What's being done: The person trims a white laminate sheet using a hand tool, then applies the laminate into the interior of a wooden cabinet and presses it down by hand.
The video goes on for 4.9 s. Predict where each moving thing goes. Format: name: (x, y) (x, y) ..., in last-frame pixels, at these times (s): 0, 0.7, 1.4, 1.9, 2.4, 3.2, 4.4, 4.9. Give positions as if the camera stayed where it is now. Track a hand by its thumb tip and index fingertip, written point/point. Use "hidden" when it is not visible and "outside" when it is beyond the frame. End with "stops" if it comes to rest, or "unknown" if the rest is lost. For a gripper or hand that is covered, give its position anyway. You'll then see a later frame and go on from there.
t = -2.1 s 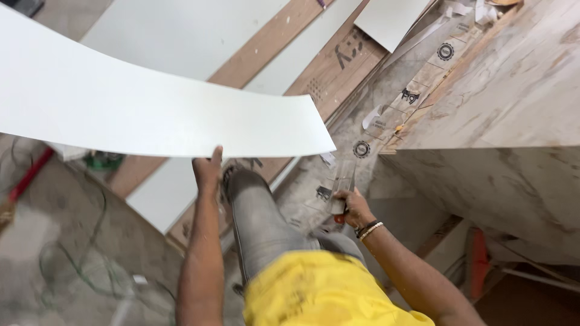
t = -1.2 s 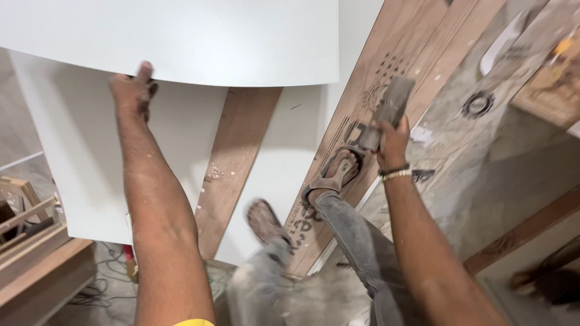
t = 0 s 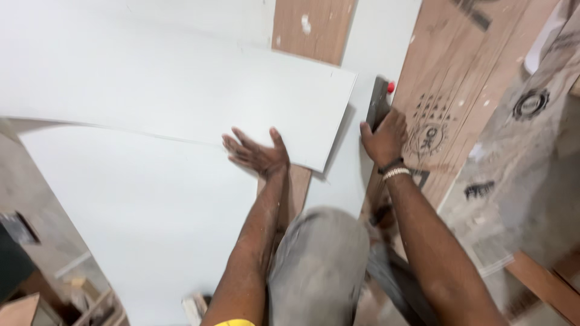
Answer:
white laminate strip: (168, 81) (158, 72) (166, 74) (172, 79) stops
metal hand plane with red knobs: (380, 107) (377, 110) (384, 111) (391, 131) (387, 149) (324, 153) hidden (443, 131)
left hand: (273, 126)/(231, 127) (299, 149)/(281, 126) (304, 152)/(321, 82) (310, 151)/(325, 84) (310, 151)/(325, 85) (309, 150)/(319, 83) (306, 152)/(324, 79) (309, 152)/(322, 77)
right hand: (365, 125)/(394, 106) (330, 141)/(329, 136) (371, 139)/(384, 110) (415, 131)/(397, 114) (381, 160)/(392, 153) (332, 154)/(330, 158) unknown

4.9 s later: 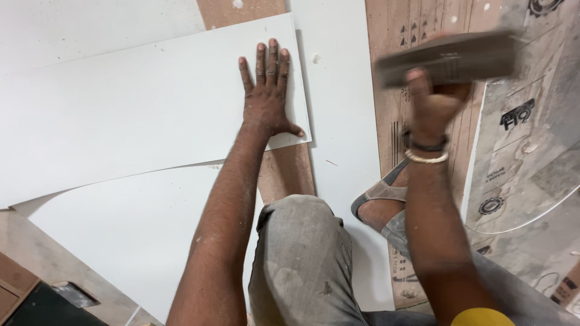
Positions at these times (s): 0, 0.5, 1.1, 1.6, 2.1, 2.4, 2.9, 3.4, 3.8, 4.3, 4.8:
metal hand plane with red knobs: (446, 60) (358, 98) (318, 138) (311, 100) (308, 68) (309, 68) (406, 98) (371, 102) (360, 94) (365, 85) (370, 88)
left hand: (301, 139)/(283, 52) (300, 138)/(282, 51) (301, 136)/(285, 52) (300, 137)/(284, 55) (300, 133)/(279, 45) (299, 133)/(278, 46) (330, 125)/(290, 51) (407, 96)/(417, 102) (403, 136)/(382, 121) (428, 158)/(393, 134) (430, 161)/(396, 131)
right hand: (410, 73)/(446, 51) (351, 109)/(368, 99) (323, 133)/(324, 141) (316, 90)/(319, 102) (311, 49)/(313, 64) (297, 85)/(319, 67) (373, 84)/(381, 68) (409, 121)/(416, 99) (384, 110)/(375, 108) (388, 107)/(375, 102) (393, 111)/(378, 102)

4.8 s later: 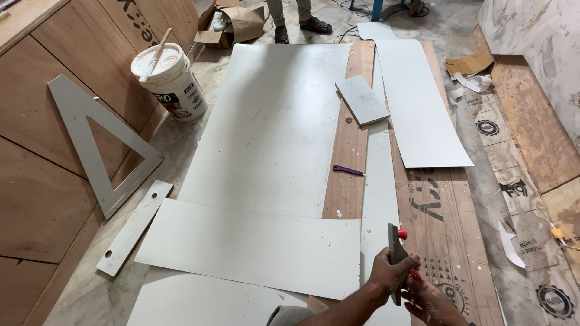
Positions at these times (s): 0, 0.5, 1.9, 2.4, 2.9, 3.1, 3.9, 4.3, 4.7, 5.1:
metal hand plane with red knobs: (399, 261) (401, 264) (402, 251) (417, 258) (415, 260) (422, 270) (429, 270) (428, 270) (426, 268) (423, 265)
left hand: (415, 254)/(405, 255) (417, 254)/(408, 257) (413, 255)/(405, 255) (428, 262)/(419, 262) (426, 264)/(417, 265) (428, 273)/(417, 274) (436, 274)/(425, 274) (437, 272)/(428, 275) (434, 271)/(423, 271) (430, 267)/(419, 267)
right hand: (412, 276)/(405, 277) (418, 281)/(409, 278) (414, 283)/(404, 280) (429, 290)/(421, 293) (435, 294)/(426, 298) (438, 302)/(430, 307) (442, 305)/(431, 305) (442, 305)/(430, 297) (435, 304)/(428, 302) (434, 301)/(429, 303)

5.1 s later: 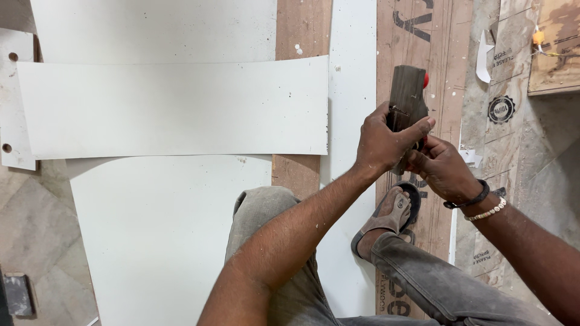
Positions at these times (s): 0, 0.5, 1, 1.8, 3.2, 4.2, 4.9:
right hand: (414, 152)/(405, 150) (422, 140)/(405, 145) (423, 139)/(401, 146) (427, 141)/(414, 153) (428, 143)/(407, 146) (421, 146)/(403, 142) (420, 139)/(404, 139)

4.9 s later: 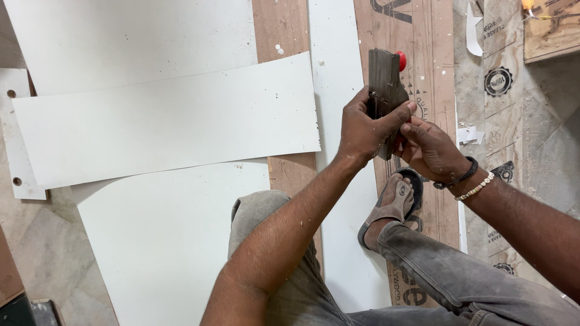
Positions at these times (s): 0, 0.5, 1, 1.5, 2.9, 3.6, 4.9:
metal hand plane with red knobs: (387, 98) (374, 107) (367, 114) (381, 105) (388, 104) (387, 105) (371, 105)
left hand: (412, 107)/(395, 99) (385, 93)/(393, 88) (344, 109)/(380, 98) (406, 103)/(387, 104) (413, 111)/(394, 107) (413, 108)/(394, 108) (397, 108)/(380, 105)
right hand: (408, 124)/(393, 125) (395, 138)/(396, 128) (382, 153)/(401, 129) (390, 139)/(386, 120) (397, 140)/(397, 120) (394, 138)/(398, 118) (385, 135)/(382, 115)

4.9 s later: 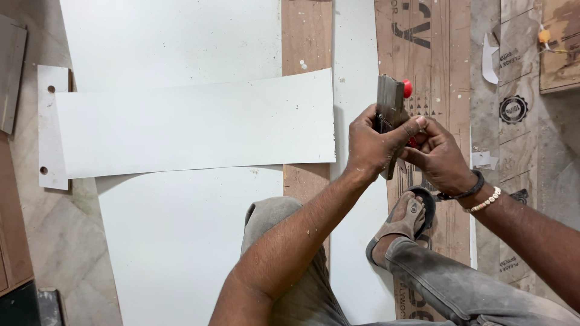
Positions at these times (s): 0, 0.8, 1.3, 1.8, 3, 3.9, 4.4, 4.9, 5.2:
metal hand plane with red knobs: (391, 120) (395, 117) (410, 125) (399, 119) (402, 119) (361, 140) (340, 158) (339, 136) (340, 106)
left hand: (417, 124)/(400, 120) (424, 113)/(406, 110) (445, 120)/(428, 109) (431, 108)/(418, 100) (429, 115)/(415, 113) (334, 145)/(317, 94) (329, 164)/(322, 110) stops
right hand: (403, 149)/(401, 130) (412, 139)/(398, 130) (428, 150)/(412, 137) (414, 141)/(401, 137) (418, 142)/(404, 139) (356, 152)/(364, 137) (345, 153)/(344, 163) (345, 128)/(343, 135) (346, 109)/(345, 115)

